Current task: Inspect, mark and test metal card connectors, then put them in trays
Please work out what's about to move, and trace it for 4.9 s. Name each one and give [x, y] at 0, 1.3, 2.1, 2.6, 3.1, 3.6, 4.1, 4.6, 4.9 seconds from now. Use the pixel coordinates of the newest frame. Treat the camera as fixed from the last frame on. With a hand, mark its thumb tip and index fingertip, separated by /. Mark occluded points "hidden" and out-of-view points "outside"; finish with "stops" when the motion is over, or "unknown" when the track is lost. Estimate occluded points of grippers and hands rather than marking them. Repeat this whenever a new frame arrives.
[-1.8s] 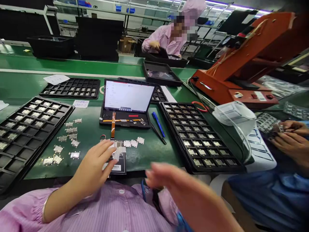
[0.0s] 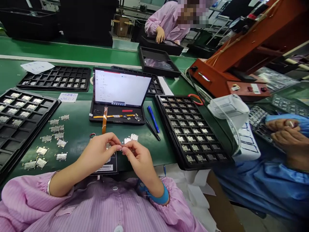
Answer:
silver metal card connector: [120, 148] hidden [124, 131] stops
silver metal card connector: [61, 143] [61, 143] [62, 142] [93, 158] [101, 166] [102, 164] [103, 165] [103, 172] [103, 171]
small black card holder: hidden [140, 137] [130, 146] [113, 158] [113, 167] [114, 167] [113, 167] [111, 170] [111, 170]
left hand: [119, 145]/[119, 146] [127, 143]/[129, 140] [59, 143]/[63, 139] [94, 157]/[96, 151] [103, 164]/[108, 159] [103, 161]/[106, 152] [106, 163]/[109, 156] [106, 170]/[109, 168] [106, 168]/[109, 165]
right hand: [124, 148]/[125, 152] [143, 135]/[143, 138] [131, 148]/[131, 147] [115, 158]/[116, 162] [113, 165]/[118, 170] [112, 164]/[118, 169] [112, 167]/[119, 172] [111, 169]/[117, 174] [112, 169]/[117, 175]

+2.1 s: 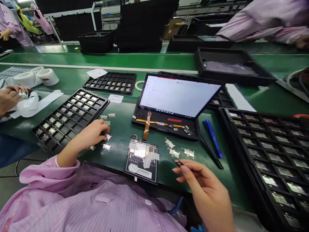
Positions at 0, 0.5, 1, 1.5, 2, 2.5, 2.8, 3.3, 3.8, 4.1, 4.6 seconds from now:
silver metal card connector: [107, 137] [139, 161] [147, 172] [148, 170] [149, 172] [147, 179] [146, 178] [149, 178] [155, 158] [163, 153] [162, 152]
small black card holder: [179, 164] [160, 169] [159, 179] [160, 179] [159, 179] [155, 181] [154, 181] hidden hidden hidden hidden
left hand: [105, 136]/[108, 134] [140, 160]/[141, 155] [150, 171]/[153, 168] [150, 168]/[153, 160] [151, 171]/[154, 165] [149, 178]/[152, 177] [149, 177]/[152, 174] [151, 177]/[152, 172] [152, 159]/[154, 148] [150, 157]/[154, 153] [150, 156]/[154, 152]
right hand: [182, 166]/[180, 164] [164, 170]/[163, 175] [160, 176]/[165, 185] [159, 175]/[165, 183] [158, 178]/[165, 187] [156, 180]/[162, 189] [156, 181]/[161, 190] [149, 174]/[152, 181] [159, 158]/[164, 160] [166, 151]/[167, 151] [166, 150]/[165, 150]

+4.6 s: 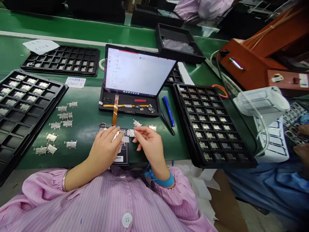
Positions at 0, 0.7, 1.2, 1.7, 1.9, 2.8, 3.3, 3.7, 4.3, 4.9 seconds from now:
silver metal card connector: [131, 133] [136, 131] [133, 134] [132, 133] [131, 133] [130, 133] [130, 133] [130, 133] [125, 144] [148, 141]
left hand: [120, 140]/[124, 134] [132, 133]/[131, 134] [133, 137]/[132, 132] [128, 139]/[130, 133] [125, 137]/[126, 131] [118, 142]/[119, 133] [118, 143]/[120, 134] [118, 143]/[120, 134] [129, 144]/[130, 139] [132, 131]/[135, 122]
right hand: [133, 131]/[134, 130] [135, 132]/[136, 127] [134, 132]/[134, 128] [134, 133]/[134, 129] [134, 133]/[134, 129] [133, 141]/[126, 136] [133, 139]/[126, 134] [134, 140]/[125, 138] [135, 146]/[130, 139] [154, 135]/[153, 137]

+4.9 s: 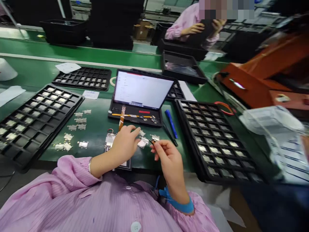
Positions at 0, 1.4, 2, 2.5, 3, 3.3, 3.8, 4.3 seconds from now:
silver metal card connector: [82, 126] [111, 141] [125, 151] [125, 151] [127, 154] [129, 155] [136, 139] [134, 140]
small black card holder: [153, 142] [146, 146] [136, 156] [135, 155] [133, 155] hidden hidden hidden
left hand: [136, 138]/[139, 130] [112, 142]/[111, 145] [125, 153]/[129, 146] [124, 152]/[127, 145] [125, 153]/[130, 147] [128, 155]/[133, 149] [125, 146]/[128, 140] [125, 146]/[128, 141]
right hand: [155, 142]/[155, 145] [151, 146]/[151, 148] [138, 153]/[140, 157] [136, 153]/[138, 155] [134, 153]/[137, 157] [131, 153]/[135, 157] [139, 139]/[139, 138] [137, 138]/[136, 138]

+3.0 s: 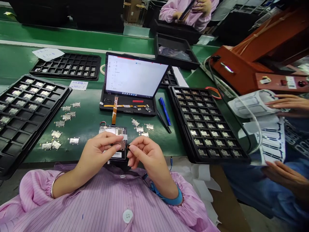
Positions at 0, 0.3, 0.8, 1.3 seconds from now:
silver metal card connector: [121, 146] [124, 147] [131, 130] [129, 130]
left hand: [120, 145]/[124, 138] [122, 147]/[128, 141] [119, 137]/[123, 131] [120, 138]/[123, 132]
right hand: [128, 145]/[132, 148] [126, 145]/[130, 148] [134, 129]/[133, 128] [131, 129]/[131, 128]

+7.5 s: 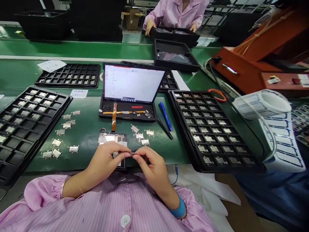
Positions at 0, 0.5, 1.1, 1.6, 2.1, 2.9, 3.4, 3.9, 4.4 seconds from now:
silver metal card connector: [131, 154] [128, 140] [126, 128] stops
silver metal card connector: [73, 149] [73, 149] [73, 148] [101, 150] [119, 154] [121, 153] [123, 158] [129, 141] [129, 138]
small black card holder: hidden [140, 145] [134, 145] [130, 154] [130, 154] [132, 153] hidden hidden hidden
left hand: [125, 150]/[129, 152] [126, 127]/[130, 127] [69, 148]/[69, 140] [102, 151]/[94, 153] [120, 156]/[120, 150] [122, 152]/[122, 148] [125, 155]/[125, 151] [119, 144]/[120, 134] [118, 145]/[121, 138]
right hand: [137, 153]/[137, 159] [142, 147]/[142, 150] [138, 148]/[139, 148] [132, 155]/[132, 158] [131, 154]/[134, 160] [133, 153]/[135, 158] [126, 155]/[129, 161] [132, 142]/[133, 140] [132, 137]/[132, 134]

